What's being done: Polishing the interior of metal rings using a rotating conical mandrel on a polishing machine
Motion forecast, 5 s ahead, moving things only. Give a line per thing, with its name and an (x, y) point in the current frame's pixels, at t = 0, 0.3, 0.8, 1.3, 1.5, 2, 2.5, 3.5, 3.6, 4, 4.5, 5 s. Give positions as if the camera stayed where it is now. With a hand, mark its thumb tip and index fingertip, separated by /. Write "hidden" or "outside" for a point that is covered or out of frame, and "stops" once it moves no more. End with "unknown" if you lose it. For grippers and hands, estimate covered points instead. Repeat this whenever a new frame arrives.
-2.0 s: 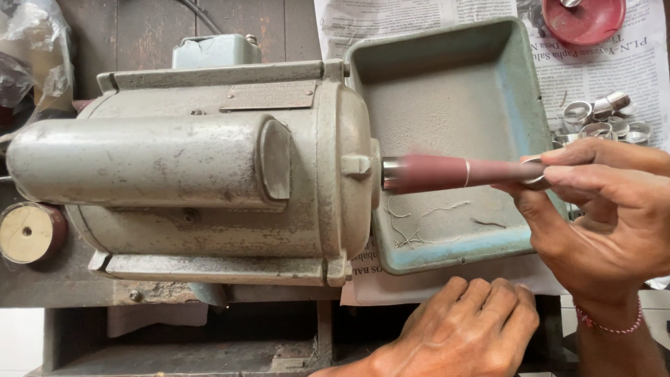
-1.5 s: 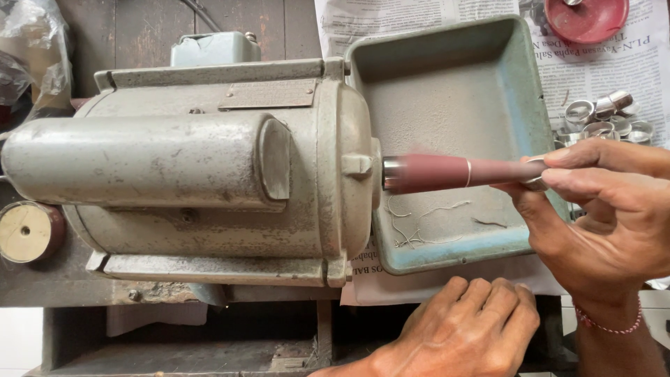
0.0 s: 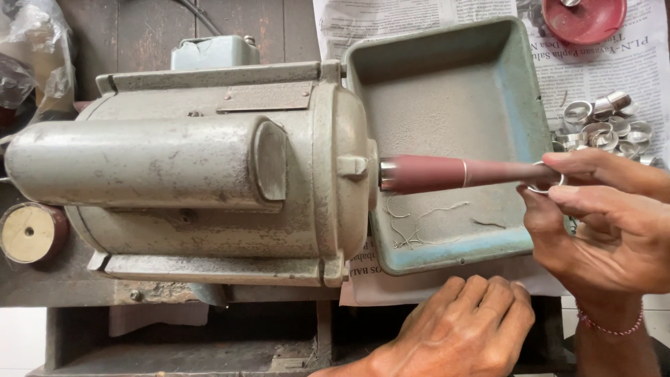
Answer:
wide silver ring: (544, 177) (541, 172) (539, 168) (566, 200) (569, 200) (585, 192) (586, 170) (551, 173) (551, 173) (549, 166) (542, 178) (550, 168)
left hand: (510, 295)/(516, 288) (511, 294)/(516, 289) (507, 297)/(512, 287) (537, 294)/(521, 292) (534, 296)/(521, 290) (524, 289)/(516, 293) (517, 294)/(514, 289) (504, 299)/(511, 289) stops
right hand: (534, 186)/(550, 192) (534, 175)/(543, 181) (538, 172)/(552, 173) (555, 194)/(569, 214) (551, 200)/(580, 213) (550, 197)/(572, 203) (585, 172)/(602, 150) (554, 185)/(554, 156) (555, 183)/(555, 155) (554, 179)/(552, 150) (545, 196)/(554, 164) (541, 190)/(569, 153)

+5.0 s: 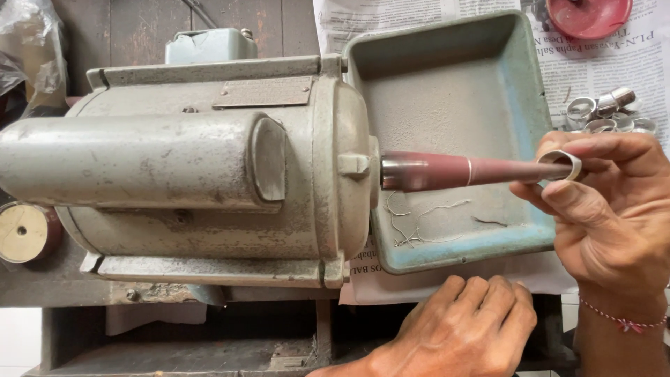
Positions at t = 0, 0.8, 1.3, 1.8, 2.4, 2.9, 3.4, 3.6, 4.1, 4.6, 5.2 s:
wide silver ring: (559, 168) (555, 179) (550, 173) (557, 171) (563, 173) (564, 168) (561, 173) (562, 176) (553, 171) (561, 175) (569, 180)
right hand: (550, 190)/(579, 153) (550, 193)/(573, 165) (538, 183)/(570, 173) (536, 176)/(571, 179) (536, 177)/(561, 192) (542, 162)/(563, 189) (541, 172)/(577, 185) (538, 188)/(579, 185) (537, 179)/(579, 181) (539, 184)/(586, 167) (544, 182)/(595, 175)

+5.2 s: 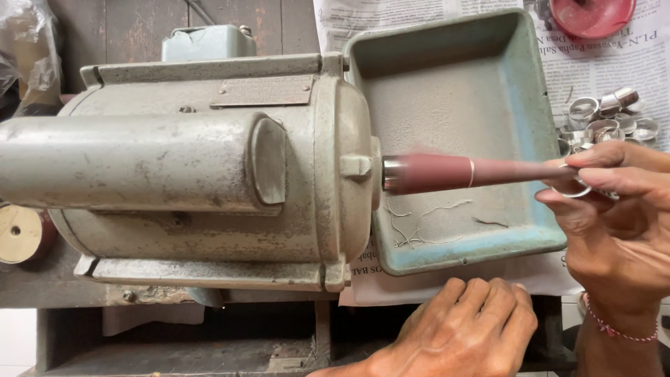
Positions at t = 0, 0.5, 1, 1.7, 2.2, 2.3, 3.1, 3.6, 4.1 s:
wide silver ring: (573, 181) (566, 175) (573, 175) (563, 179) (561, 175) (562, 174) (555, 178) (551, 175) (540, 176)
right hand: (547, 183)/(599, 176) (538, 179)/(585, 181) (538, 183)/(569, 186) (538, 186)/(568, 173) (547, 184)/(580, 186) (543, 183)/(579, 188) (543, 193)/(577, 175) (535, 186)/(561, 152) (532, 190)/(556, 172)

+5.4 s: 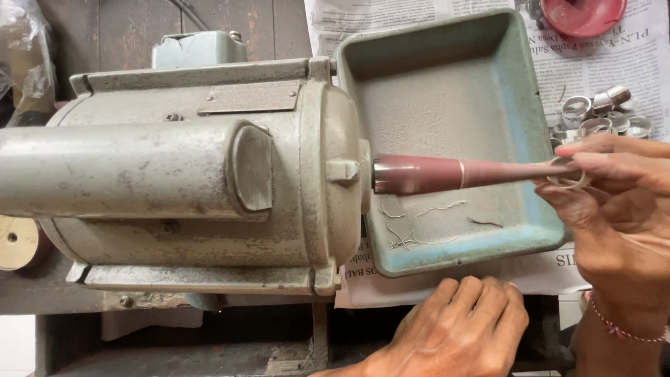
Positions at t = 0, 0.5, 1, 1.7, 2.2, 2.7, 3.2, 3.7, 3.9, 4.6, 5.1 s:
wide silver ring: (566, 173) (603, 195) (574, 174) (556, 170) (557, 180) (556, 173) (553, 170) (606, 179) (612, 211) (547, 255) (534, 256)
left hand: (504, 293)/(507, 289) (510, 295)/(508, 285) (509, 294)/(507, 285) (503, 295)/(505, 285) (504, 293)/(505, 285) (502, 292)/(505, 285) (507, 289)/(506, 286) (504, 296)/(507, 289) (544, 306)/(543, 293) (516, 296)/(529, 273) (496, 303)/(535, 277)
right hand: (544, 181)/(585, 163) (573, 199)/(628, 191) (552, 179)/(588, 169) (538, 184)/(592, 162) (535, 190)/(566, 164) (529, 186)/(582, 174) (520, 173)/(560, 179) (575, 179)/(586, 174) (591, 205)/(597, 216) (545, 262)/(556, 245) (538, 269)/(540, 234)

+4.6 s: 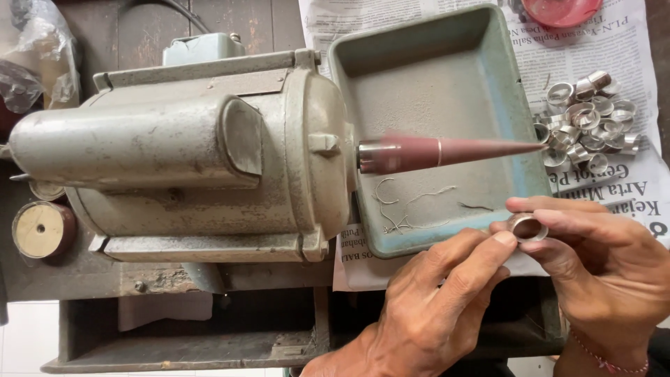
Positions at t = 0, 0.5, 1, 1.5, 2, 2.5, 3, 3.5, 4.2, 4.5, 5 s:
wide silver ring: (529, 228) (518, 230) (503, 242) (494, 248) (498, 246) (490, 241) (487, 244) (622, 146) hidden hidden hidden
silver band ring: hidden hidden hidden hidden hidden hidden hidden outside outside outside (609, 26)
left hand: (497, 263)/(504, 237) (479, 271)/(512, 242) (494, 265)/(500, 250) (483, 265)/(490, 262) (479, 256)/(476, 239) (467, 245)/(462, 219) (483, 263)/(489, 254) (499, 267)/(503, 263) (510, 278)/(507, 264) (503, 263)/(505, 263) (510, 272)/(508, 280)
right hand: (532, 239)/(542, 222) (527, 247)/(529, 215) (513, 259)/(509, 224) (495, 258)/(497, 227) (505, 262)/(515, 233) (494, 253)/(519, 235) (502, 273)/(499, 244) (621, 142)/(636, 133) (623, 43)/(587, 28) outside (605, 38)/outside

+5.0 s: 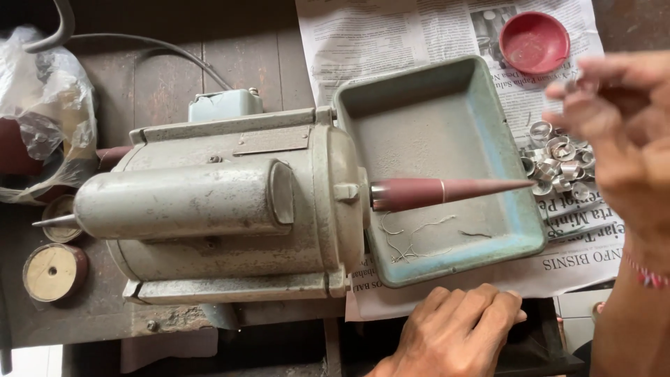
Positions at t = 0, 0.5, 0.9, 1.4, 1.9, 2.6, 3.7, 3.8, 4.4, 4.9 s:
silver band ring: (576, 84) (549, 188) (511, 188) (498, 192) (496, 190) (492, 187) (474, 189) stops
left hand: (512, 299)/(511, 306) (532, 313)/(514, 308) (529, 308)/(511, 305) (525, 303)/(511, 302) (523, 300)/(510, 298) (517, 302)/(508, 296) (510, 295)/(505, 294) (510, 294)/(505, 295) (500, 300)/(505, 296) (500, 297)/(504, 296)
right hand: (574, 92)/(589, 61) (527, 201)/(559, 175) (502, 198)/(520, 178) (487, 201)/(503, 178) (490, 203)/(494, 175) (483, 200)/(485, 174) (460, 196)/(480, 183) (458, 197)/(479, 183) (464, 198)/(469, 171) (459, 197)/(466, 171)

